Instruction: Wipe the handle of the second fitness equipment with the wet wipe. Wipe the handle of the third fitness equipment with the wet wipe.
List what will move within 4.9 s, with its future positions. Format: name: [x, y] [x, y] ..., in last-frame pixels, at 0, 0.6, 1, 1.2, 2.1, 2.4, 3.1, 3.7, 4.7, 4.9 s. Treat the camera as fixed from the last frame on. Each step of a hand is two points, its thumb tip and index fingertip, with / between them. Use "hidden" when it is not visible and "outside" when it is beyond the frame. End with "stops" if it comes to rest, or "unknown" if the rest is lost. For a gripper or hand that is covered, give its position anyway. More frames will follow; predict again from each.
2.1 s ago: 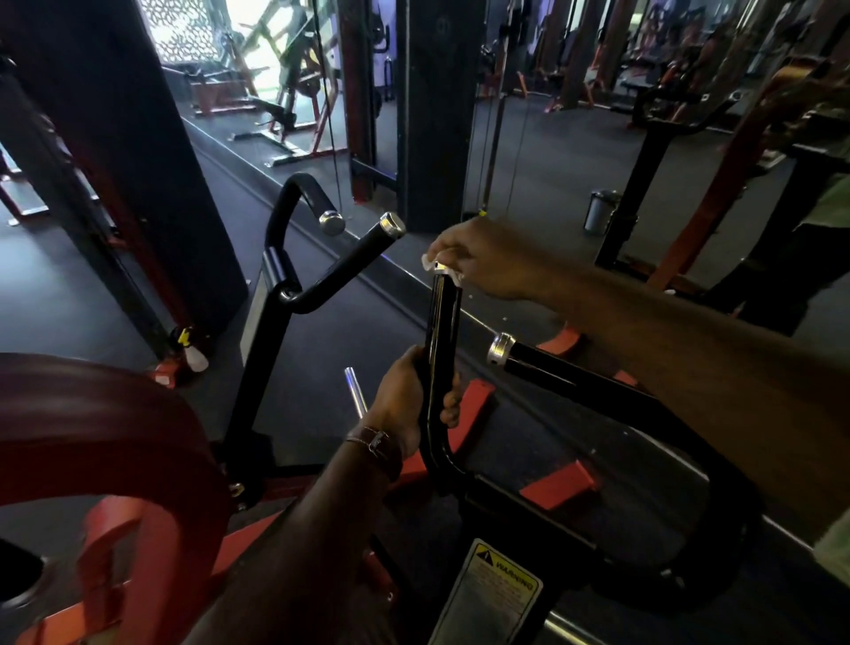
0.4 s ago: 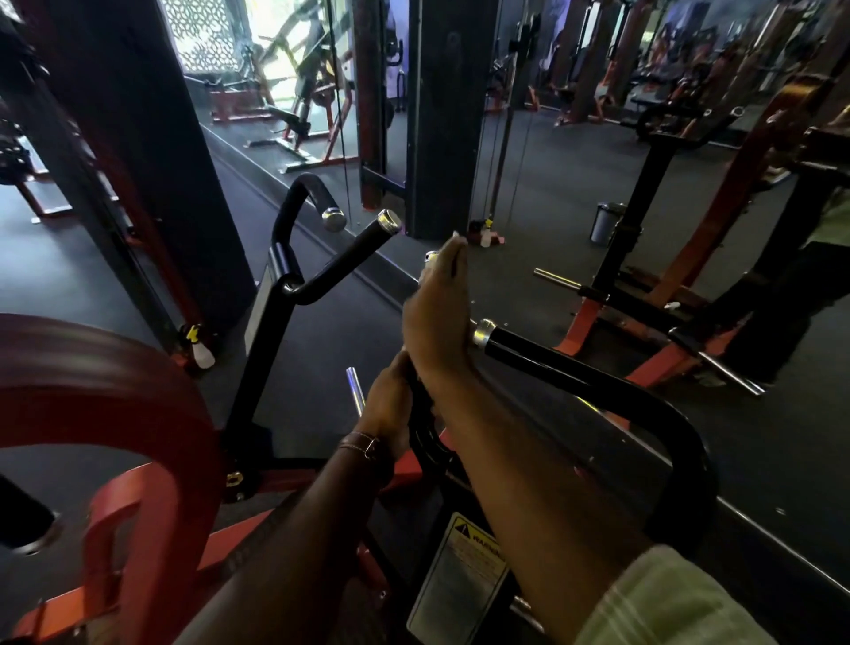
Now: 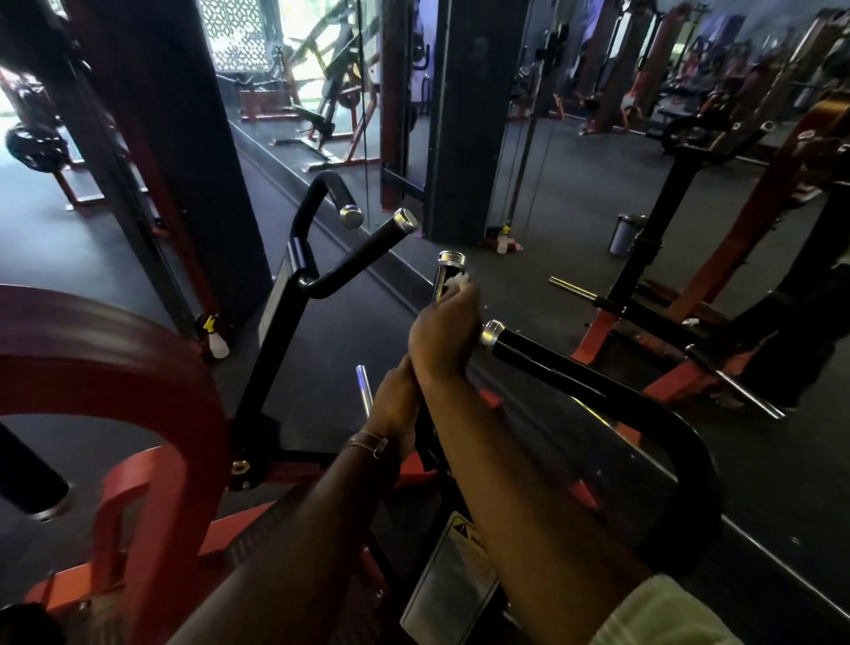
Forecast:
white wet wipe: [457, 283] [456, 270] [429, 297] [427, 334] [446, 366] [432, 387] [443, 468] outside hidden hidden
left hand: [427, 354]/[446, 368] [422, 370]/[442, 386] [416, 360]/[444, 380] [420, 371]/[439, 381] [412, 402]/[444, 439] [415, 426]/[446, 460] [404, 496]/[411, 482] outside unknown
right hand: [454, 296]/[457, 278] [447, 304]/[471, 279] [431, 324]/[446, 284] [427, 351]/[436, 316] [441, 369]/[435, 370] [426, 401]/[428, 410] [445, 491]/[435, 477] outside unknown

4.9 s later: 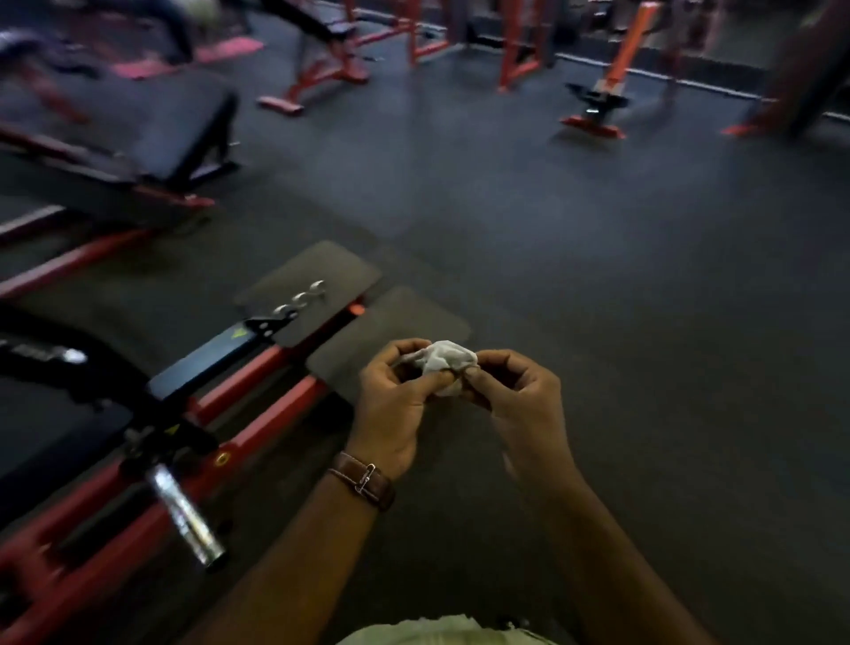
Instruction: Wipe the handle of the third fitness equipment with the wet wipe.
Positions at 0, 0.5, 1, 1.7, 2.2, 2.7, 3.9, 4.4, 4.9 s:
white wet wipe: [446, 363] [253, 363] [123, 385] outside outside outside outside outside outside
left hand: [442, 376]/[425, 349] [259, 357]/[238, 354] [114, 386]/[102, 385] outside outside outside outside unknown
right hand: [460, 371]/[459, 359] [275, 332]/[263, 327] [136, 377]/[112, 357] outside outside outside outside outside outside

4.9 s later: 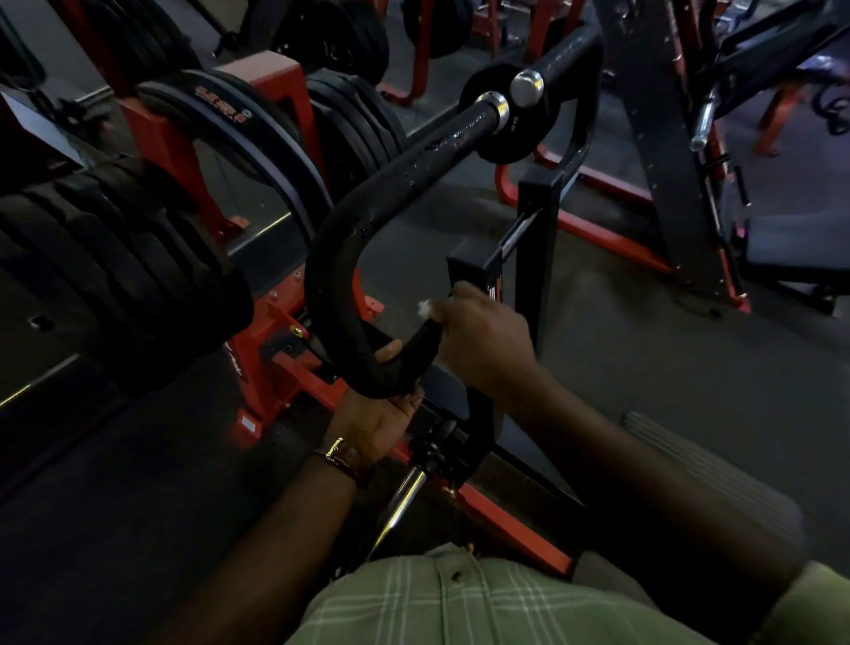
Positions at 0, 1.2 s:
white wet wipe: [428, 310] [437, 346]
left hand: [401, 359]/[399, 348] [397, 353]/[378, 365]
right hand: [438, 313]/[428, 304] [423, 373]/[436, 332]

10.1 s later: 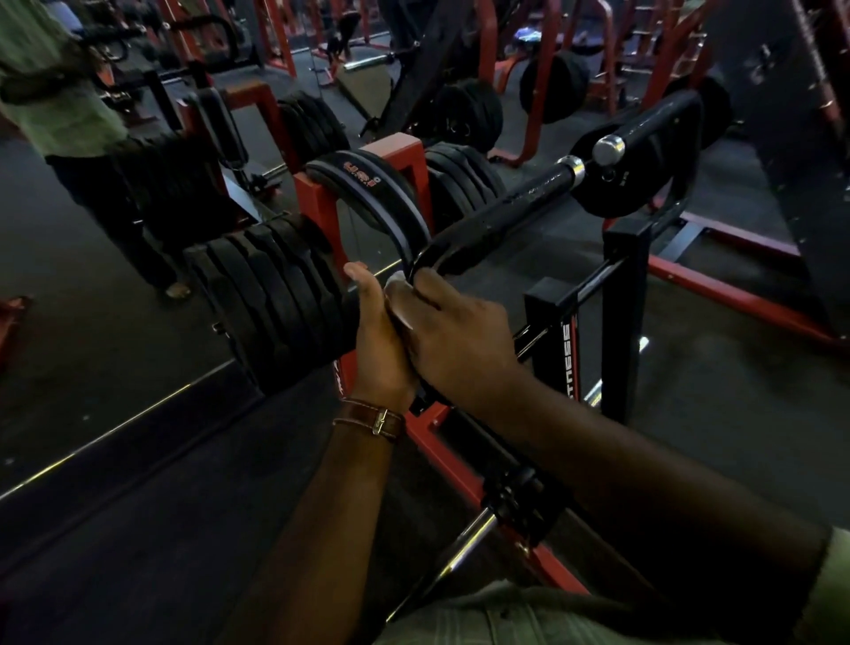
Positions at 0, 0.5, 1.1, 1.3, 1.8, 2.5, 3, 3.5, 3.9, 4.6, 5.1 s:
white wet wipe: [437, 264] [441, 224] [448, 238] [432, 250] [473, 241] [453, 290] [493, 221] [481, 229] [516, 229] [472, 257] [477, 235]

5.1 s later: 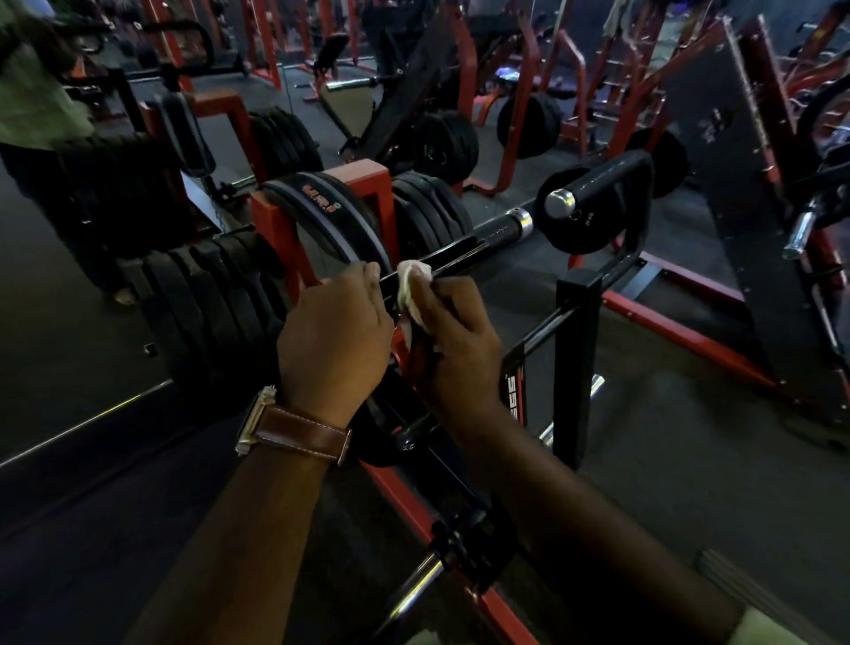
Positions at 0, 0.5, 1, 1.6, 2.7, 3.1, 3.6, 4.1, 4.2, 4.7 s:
white wet wipe: [413, 289] [467, 243] [446, 256] [494, 236] [463, 239] [480, 263] [502, 214] [532, 228] stops
left hand: [370, 263]/[373, 292] [392, 268]/[381, 283] [422, 276]/[396, 257] [415, 285]/[390, 259] [407, 299]/[392, 258] [403, 301]/[393, 255] [398, 300]/[397, 253] stops
right hand: [412, 312]/[408, 284] [468, 259]/[474, 222] [443, 272]/[447, 247] [491, 245]/[497, 225] [476, 277]/[457, 264] [481, 266]/[474, 262] [514, 218]/[503, 213] [518, 249]/[516, 227] [520, 256]/[514, 233] [520, 226]/[490, 221]

